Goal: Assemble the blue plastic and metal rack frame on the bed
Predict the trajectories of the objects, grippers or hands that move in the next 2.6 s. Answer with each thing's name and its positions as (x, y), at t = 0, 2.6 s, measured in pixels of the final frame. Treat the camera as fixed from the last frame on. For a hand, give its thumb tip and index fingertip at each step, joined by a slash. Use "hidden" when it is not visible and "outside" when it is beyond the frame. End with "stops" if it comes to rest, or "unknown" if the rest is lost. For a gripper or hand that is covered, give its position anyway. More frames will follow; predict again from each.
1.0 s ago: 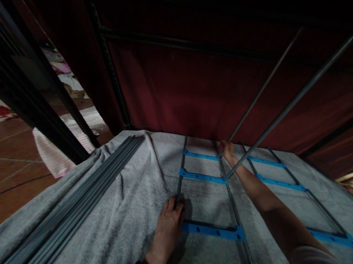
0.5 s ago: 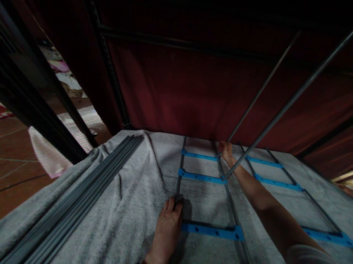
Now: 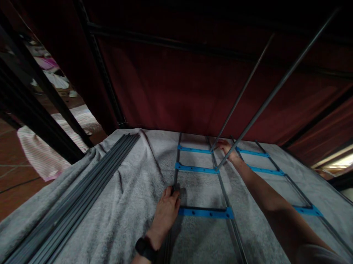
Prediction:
blue and metal ladder-shaped side frame: (200, 189) (94, 205)
gray metal rod: (244, 91) (194, 142)
left hand: (177, 199)/(180, 196) (79, 162)/(88, 157)
right hand: (218, 145)/(217, 143) (208, 257)/(200, 253)

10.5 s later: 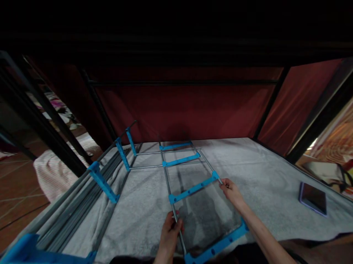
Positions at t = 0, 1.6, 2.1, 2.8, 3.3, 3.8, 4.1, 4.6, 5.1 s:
rack section with blue crossbars and capped rods: (179, 154) (181, 164) (184, 163) (178, 156) (174, 171) (175, 201) (173, 206) (171, 196) (170, 194)
rack base section with blue crossbars: (205, 214) (255, 214) (257, 203) (257, 260) outside outside outside outside outside
left hand: (184, 218)/(179, 214) (212, 219)/(207, 206) (185, 182)/(181, 184) (170, 178)/(169, 179) (160, 199)/(159, 204) (162, 226)/(159, 231) (161, 236)/(159, 242) (156, 219)/(155, 222) unknown

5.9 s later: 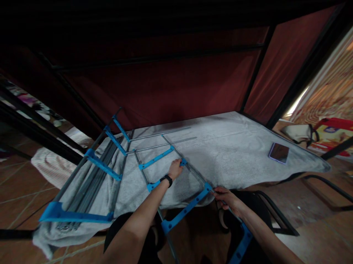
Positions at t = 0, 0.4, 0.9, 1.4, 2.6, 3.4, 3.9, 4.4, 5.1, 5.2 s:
rack section with blue crossbars and capped rods: (162, 166) (161, 165) (162, 165) (159, 164) (142, 164) (152, 164) (153, 162) (160, 161) (177, 164) (180, 163)
rack base section with blue crossbars: (210, 230) (209, 234) (212, 239) (217, 250) (239, 256) outside outside (237, 254) (236, 236) (237, 234)
left hand: (182, 167)/(184, 164) (181, 167)/(182, 163) (184, 158)/(182, 160) (181, 150)/(178, 151) (177, 156)/(176, 152) (187, 152)/(187, 158) (188, 154)/(187, 160) (190, 149)/(187, 157) unknown
right hand: (213, 196)/(214, 194) (215, 197)/(215, 196) (215, 198)/(216, 200) (223, 201)/(218, 201) (233, 206)/(226, 202) (227, 199)/(228, 202) (225, 200)/(224, 202) (219, 185)/(222, 194) (223, 176)/(226, 188) (224, 178)/(227, 189)

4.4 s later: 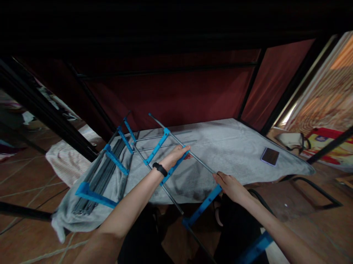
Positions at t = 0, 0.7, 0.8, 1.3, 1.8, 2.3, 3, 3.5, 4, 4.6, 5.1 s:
rack section with blue crossbars and capped rods: (167, 155) (179, 161) (181, 161) (181, 163) stops
rack base section with blue crossbars: (225, 227) (227, 221) (228, 221) (223, 226) (222, 228) (226, 222) (226, 222) (225, 223) (224, 223) stops

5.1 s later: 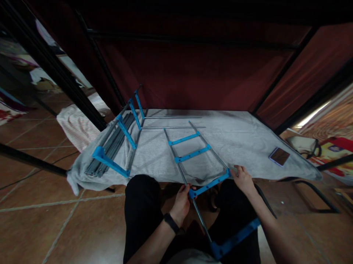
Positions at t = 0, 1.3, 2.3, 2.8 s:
rack section with blue crossbars and capped rods: (189, 147) (210, 102) (251, 132) (258, 139)
rack base section with blue crossbars: (223, 208) (200, 189) (195, 188) (195, 192)
left hand: (191, 184)/(190, 186) (176, 149)/(179, 150) (197, 179)/(194, 179) (198, 185)/(196, 186)
right hand: (231, 171)/(231, 168) (237, 158)/(235, 157) (212, 138)/(216, 152) (214, 148)/(219, 163)

